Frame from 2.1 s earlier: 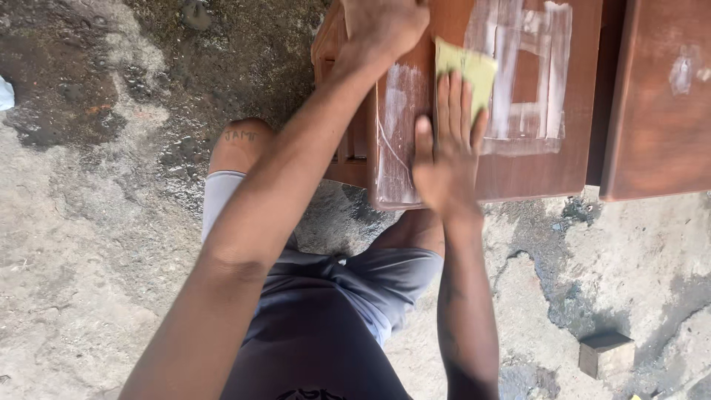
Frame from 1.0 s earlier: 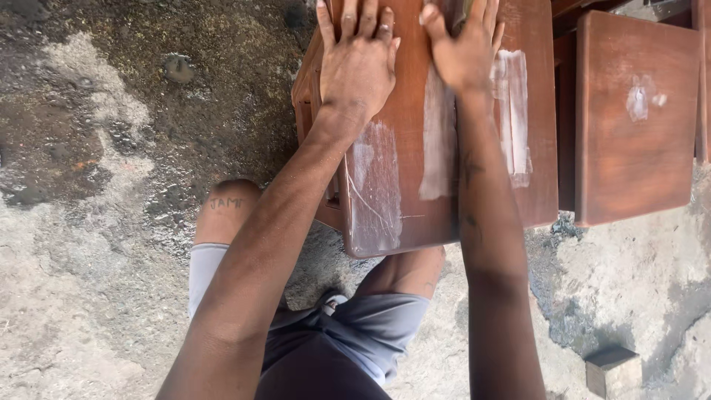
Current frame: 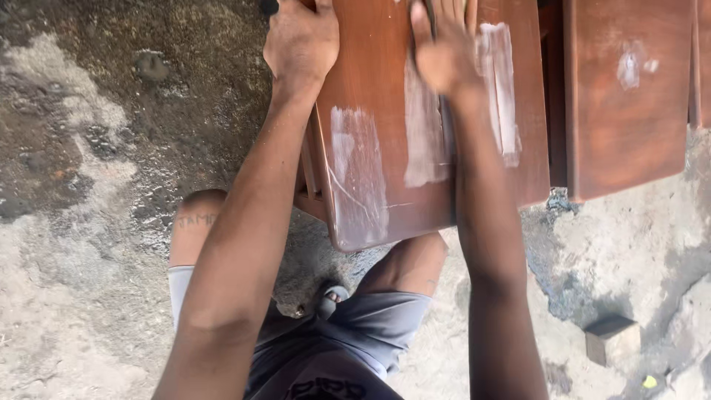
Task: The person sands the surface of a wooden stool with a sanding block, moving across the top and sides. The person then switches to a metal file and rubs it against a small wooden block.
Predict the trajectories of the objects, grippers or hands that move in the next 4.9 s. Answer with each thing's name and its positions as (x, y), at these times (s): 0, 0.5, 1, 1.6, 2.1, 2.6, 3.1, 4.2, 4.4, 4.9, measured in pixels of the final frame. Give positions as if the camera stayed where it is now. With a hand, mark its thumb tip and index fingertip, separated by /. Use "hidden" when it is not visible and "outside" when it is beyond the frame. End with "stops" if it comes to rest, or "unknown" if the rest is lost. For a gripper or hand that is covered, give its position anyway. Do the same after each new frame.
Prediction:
yellow-backed sandpaper sheet: (447, 9) outside (516, 94) (531, 181) (542, 105) (450, 180) (470, 177) (549, 162) (379, 146) (418, 115)
left hand: outside/(289, 8) outside/(292, 9) outside outside (319, 4)/(314, 22) (368, 126)/(356, 111) unknown
right hand: (416, 44)/(435, 6) outside (477, 120)/(492, 87) (503, 182)/(520, 149) (517, 126)/(532, 93) (425, 223)/(437, 184) (445, 214)/(454, 173) (497, 178)/(507, 142) (370, 184)/(378, 143) (394, 149)/(396, 115)

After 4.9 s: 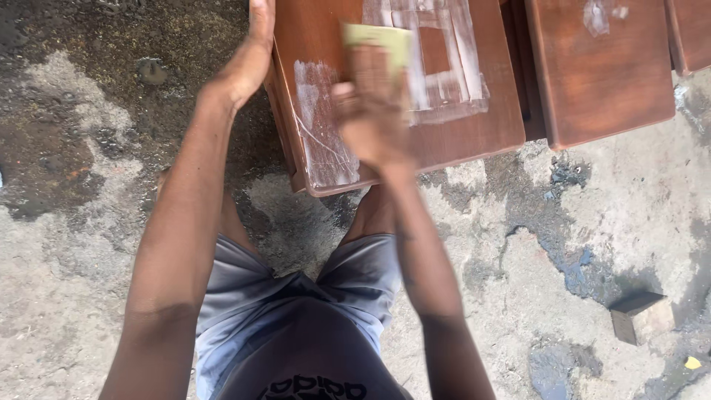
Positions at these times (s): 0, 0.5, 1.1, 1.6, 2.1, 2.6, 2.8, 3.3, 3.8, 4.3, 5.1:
yellow-backed sandpaper sheet: (377, 60) (467, 34) (481, 34) outside outside outside outside (493, 19) (499, 72) outside outside
left hand: (256, 1)/outside (260, 14)/outside (289, 99)/(272, 74) (291, 109)/(279, 87) (287, 110)/(284, 93) (283, 109)/(284, 96) (292, 110)/(285, 103) (321, 114)/(301, 100) (314, 115)/(299, 106) (307, 109)/(298, 102) (288, 111)/(285, 109)
right hand: (358, 96)/(357, 64) (422, 42)/(447, 17) (432, 48)/(451, 25) (447, 11)/outside outside outside outside (471, 51)/(480, 17) (478, 101)/(484, 65) outside (412, 10)/outside

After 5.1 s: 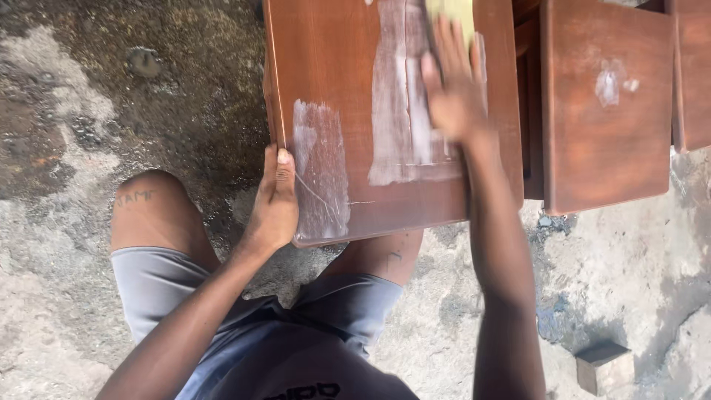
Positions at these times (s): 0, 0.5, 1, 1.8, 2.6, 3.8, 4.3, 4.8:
yellow-backed sandpaper sheet: (451, 22) outside (395, 178) (372, 106) (343, 19) (306, 145) (316, 198) (366, 346)
left hand: (283, 154)/(280, 143) (285, 153)/(285, 143) (292, 153)/(285, 144) (292, 149)/(288, 139) (293, 152)/(298, 137) (263, 137)/(309, 146) (249, 105)/(276, 115) unknown
right hand: (428, 64)/(440, 28) (385, 6)/outside (375, 215)/(383, 169) (354, 154)/(365, 108) (318, 58)/(332, 13) (276, 182)/(290, 131) (291, 251)/(303, 199) (390, 350)/(392, 329)

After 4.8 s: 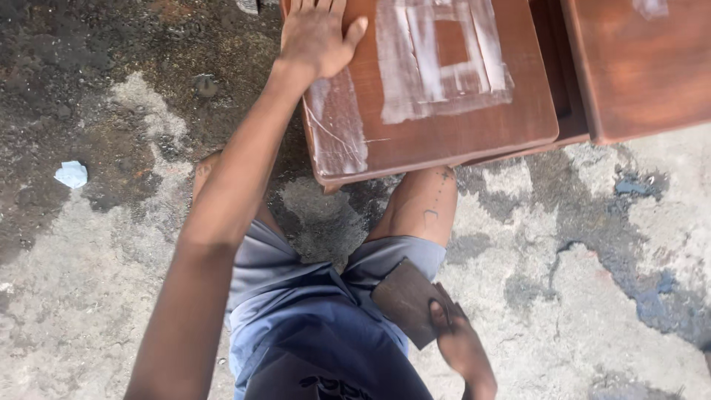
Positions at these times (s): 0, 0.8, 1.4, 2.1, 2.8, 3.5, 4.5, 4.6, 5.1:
yellow-backed sandpaper sheet: (411, 302) (480, 289) (479, 250) outside outside outside outside (696, 50) outside
right hand: (435, 302)/(437, 287) (522, 319)/(501, 295) (522, 273)/(506, 255) outside outside outside (679, 19)/(692, 3) (663, 56)/(675, 41) outside

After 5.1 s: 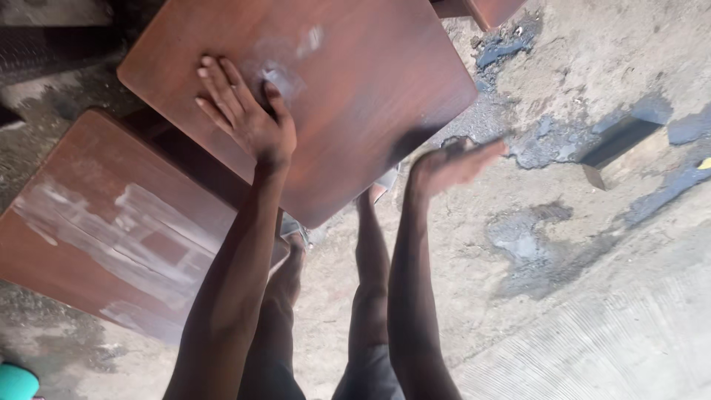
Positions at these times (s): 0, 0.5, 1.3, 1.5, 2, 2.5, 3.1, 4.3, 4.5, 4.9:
yellow-backed sandpaper sheet: (464, 156) (375, 168) (362, 169) (439, 126) (450, 104) (422, 100) (418, 78) (275, 161) (408, 51) (336, 124)
left hand: (270, 90)/(228, 64) (283, 82)/(239, 40) (253, 86)/(215, 43) (252, 90)/(214, 49) (251, 84)/(211, 41) (254, 88)/(215, 44) (251, 82)/(211, 38) (232, 67)/(213, 29) (235, 84)/(211, 45) (225, 103)/(199, 65)
right hand: (457, 140)/(494, 133) (331, 166)/(367, 148) (330, 160)/(359, 145) (408, 97)/(441, 89) (413, 91)/(442, 78) (377, 91)/(405, 76) (369, 56)/(399, 41) (242, 154)/(271, 129) (350, 73)/(385, 51) (303, 149)/(327, 117)

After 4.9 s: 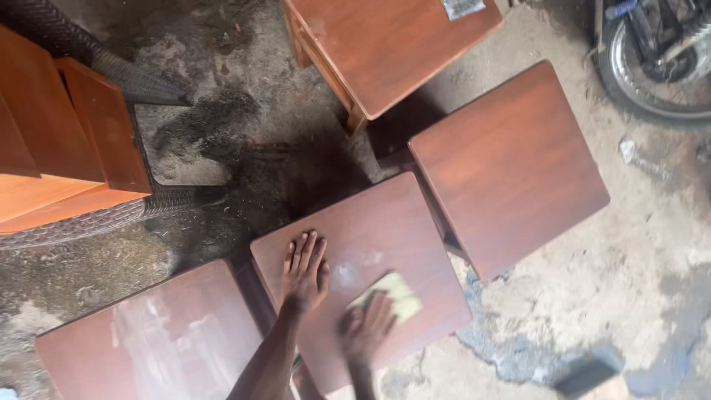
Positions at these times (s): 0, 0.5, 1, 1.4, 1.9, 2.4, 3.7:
yellow-backed sandpaper sheet: (386, 303) (390, 244) (394, 239) (383, 238) (392, 201) (354, 261) (401, 255)
left hand: (325, 272)/(321, 247) (319, 265)/(317, 239) (310, 276)/(291, 267) (436, 290)/(408, 298) (334, 298)/(311, 317) (337, 321)/(327, 339) (329, 335)/(319, 349)
right hand: (358, 314)/(381, 296) (369, 266)/(372, 236) (372, 266)/(376, 233) (367, 266)/(366, 234) (393, 229)/(377, 205) (374, 271)/(344, 268) (402, 272)/(373, 264)

